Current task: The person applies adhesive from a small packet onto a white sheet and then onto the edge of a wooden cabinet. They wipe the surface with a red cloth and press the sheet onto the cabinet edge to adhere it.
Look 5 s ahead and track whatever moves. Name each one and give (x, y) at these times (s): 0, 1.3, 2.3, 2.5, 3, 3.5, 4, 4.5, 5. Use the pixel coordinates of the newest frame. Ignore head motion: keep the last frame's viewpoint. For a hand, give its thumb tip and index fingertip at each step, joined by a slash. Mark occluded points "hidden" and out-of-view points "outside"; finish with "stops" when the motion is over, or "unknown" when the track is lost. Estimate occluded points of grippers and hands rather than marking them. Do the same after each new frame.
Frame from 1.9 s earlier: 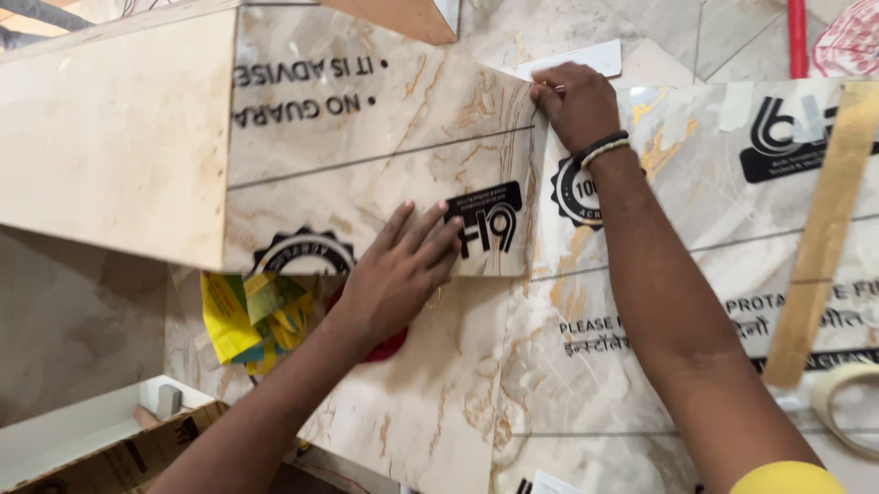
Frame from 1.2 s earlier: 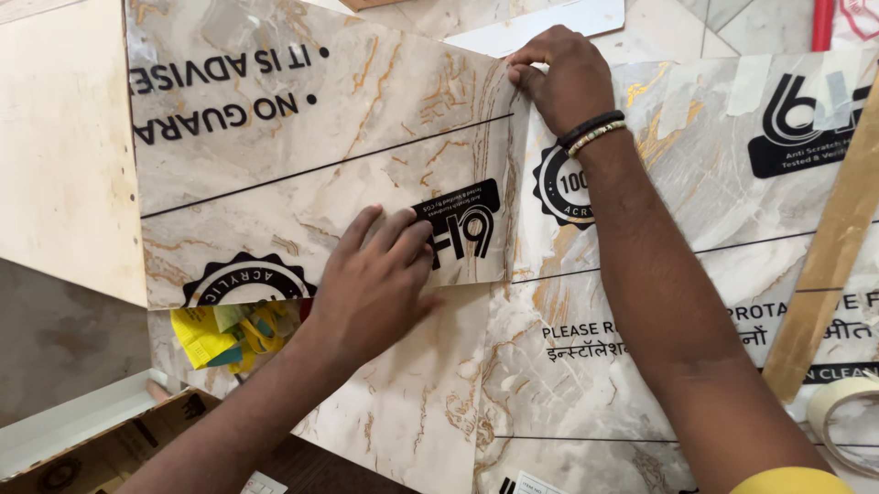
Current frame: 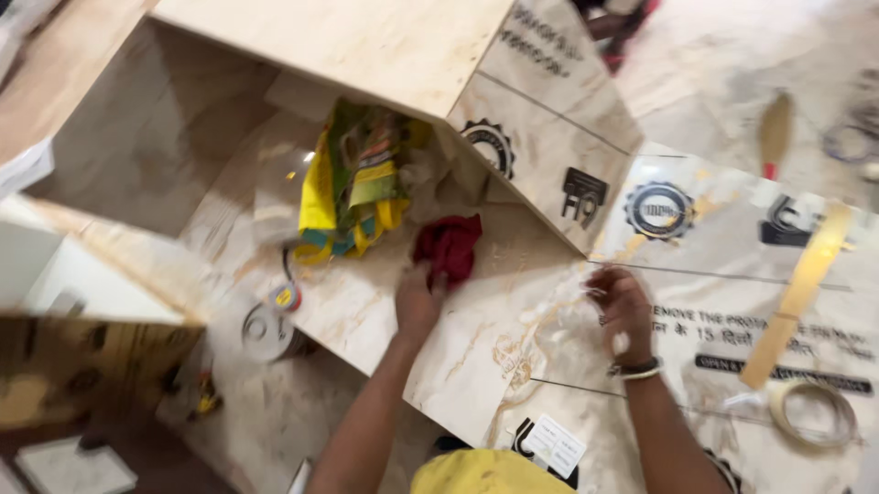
red cloth: (448, 247) (598, 459) (604, 359) (649, 393) (630, 337) (647, 172) (616, 269) (669, 187) (652, 233)
left hand: (453, 277)/(441, 266) (625, 486)/(612, 469) (602, 338)/(598, 321) (598, 367)/(623, 358) (654, 403)/(639, 359) (569, 228)/(561, 236) (566, 226)/(561, 231) stops
right hand: (633, 279)/(613, 267) (569, 363)/(565, 340) (691, 486)/(636, 394) (622, 427)/(643, 371) (666, 317)/(656, 323) (632, 174)/(643, 161) (589, 278)/(589, 272) (623, 171)/(630, 167) (603, 222)/(612, 215)

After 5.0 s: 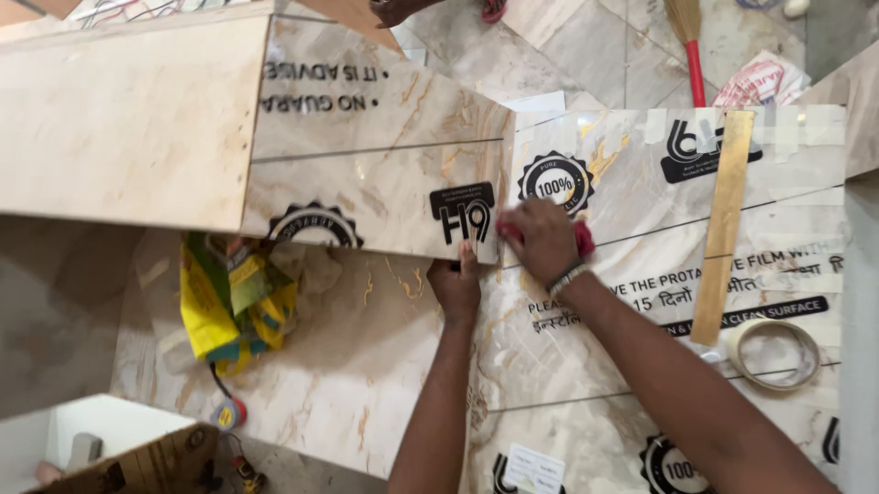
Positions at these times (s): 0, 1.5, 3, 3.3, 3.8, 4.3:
red cloth: (549, 233) (493, 185) (497, 149) (374, 99) (508, 149) (386, 91)
left hand: (467, 244)/(466, 247) (476, 239)/(473, 256) (497, 260)/(468, 248) (499, 265)/(469, 256) (496, 258)/(466, 246) (487, 263)/(468, 253)
right hand: (505, 228)/(510, 218) (480, 172)/(475, 152) (476, 127)/(479, 120) (374, 106)/(381, 94) (495, 127)/(504, 116) (386, 89)/(391, 84)

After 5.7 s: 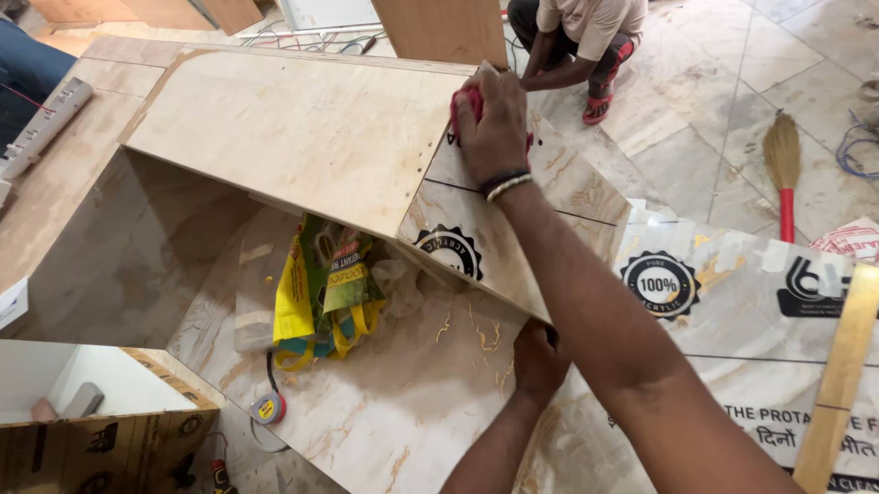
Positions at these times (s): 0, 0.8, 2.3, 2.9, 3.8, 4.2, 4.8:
red cloth: (471, 113) (444, 93) (576, 213) (615, 269) (679, 232) (676, 231) (666, 261)
left hand: (570, 329)/(553, 336) (576, 326)/(556, 330) (570, 326)/(548, 324) (570, 325)/(551, 315) (536, 330)/(525, 309) (533, 335)/(519, 310) (487, 273)/(481, 272)
right hand: (463, 101)/(473, 96) (430, 83)/(438, 80) (571, 192)/(581, 186) (609, 258)/(621, 256) (595, 195)/(604, 179) (595, 196)/(605, 182) (660, 278)/(679, 250)

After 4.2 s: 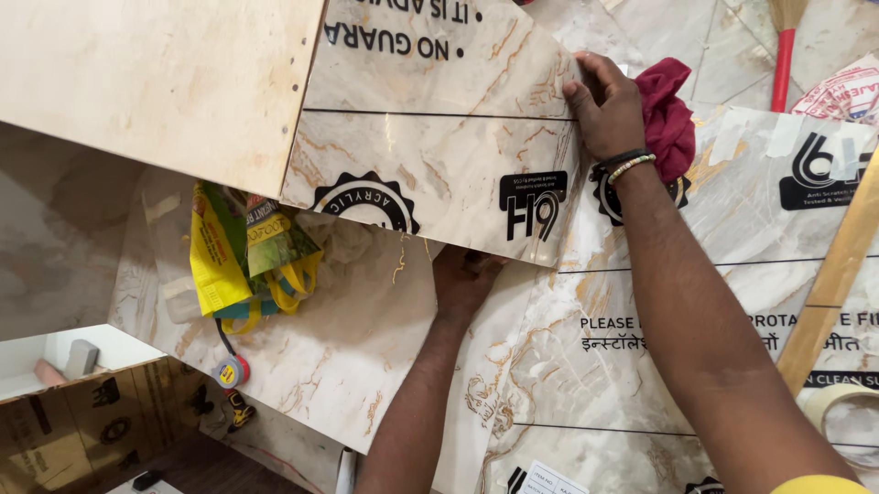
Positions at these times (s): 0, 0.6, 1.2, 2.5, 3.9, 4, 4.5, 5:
red cloth: (666, 118) (651, 159) (601, 84) (393, 105) (542, 173) (515, 145) (579, 148) (611, 345)
left hand: (500, 261)/(482, 235) (433, 207)/(429, 202) (442, 208)/(426, 190) (406, 197)/(406, 206) (409, 203)/(409, 214) (407, 204)/(408, 214) (399, 204)/(398, 202) (447, 230)/(422, 226)
right hand: (563, 83)/(576, 59) (644, 181)/(669, 144) (585, 106)/(619, 77) (399, 133)/(401, 84) (520, 163)/(529, 112) (490, 149)/(490, 95) (561, 142)/(577, 99) (625, 310)/(613, 287)

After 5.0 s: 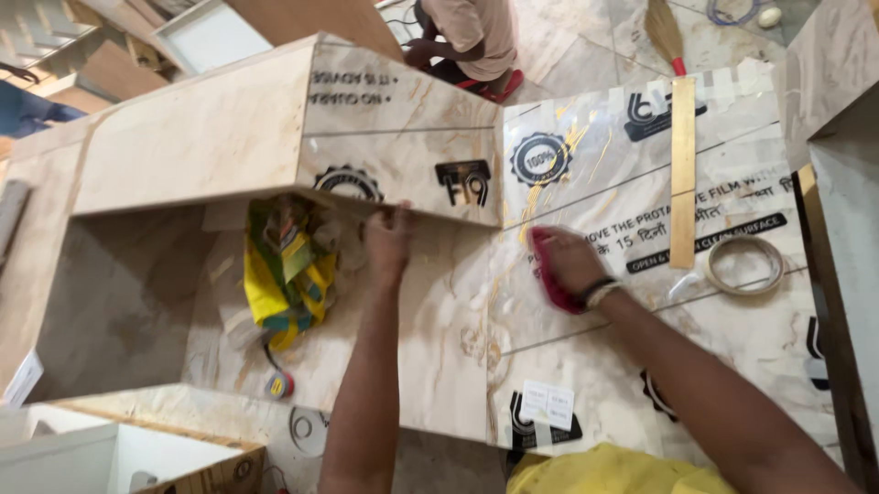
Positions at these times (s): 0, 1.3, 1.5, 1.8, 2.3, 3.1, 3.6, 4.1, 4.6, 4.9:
red cloth: (552, 269) (404, 202) (424, 215) (564, 197) (406, 179) (540, 312) (521, 348) (479, 337) (428, 370) (393, 314)
left hand: (406, 203)/(393, 211) (361, 178)/(360, 143) (297, 210)/(269, 160) (365, 298)/(354, 298) (418, 280)/(414, 294) (437, 289)/(431, 289) (542, 356)/(523, 326) (498, 355)/(480, 326) (430, 348)/(439, 343) (407, 328)/(386, 307)
right hand: (549, 236)/(541, 228) (407, 186)/(406, 163) (424, 181)/(416, 168) (602, 167)/(592, 163) (392, 144)/(393, 129) (530, 271)/(525, 255) (509, 294)/(500, 282) (510, 318)/(486, 304) (435, 389)/(426, 357) (472, 346)/(466, 338)

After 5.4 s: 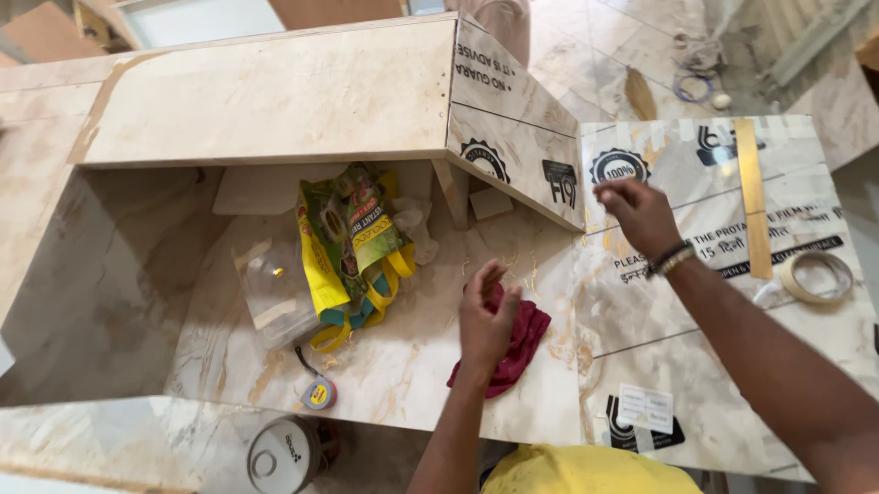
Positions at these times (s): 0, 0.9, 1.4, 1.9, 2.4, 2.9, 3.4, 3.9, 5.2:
left hand: (517, 287)/(495, 263) (530, 190)/(525, 206) (529, 193)/(527, 209) (525, 202)/(513, 209) (509, 200)/(477, 194) (481, 165)/(450, 83) (477, 175)/(447, 83) (524, 215)/(521, 124) (630, 325)/(626, 308)
right hand: (605, 197)/(599, 192) (534, 104)/(539, 94) (530, 104)/(534, 105) (568, 171)/(589, 137) (557, 129)/(561, 116) (531, 133)/(563, 108) (526, 136)/(558, 115) (683, 185)/(667, 174) (684, 291)/(646, 306)

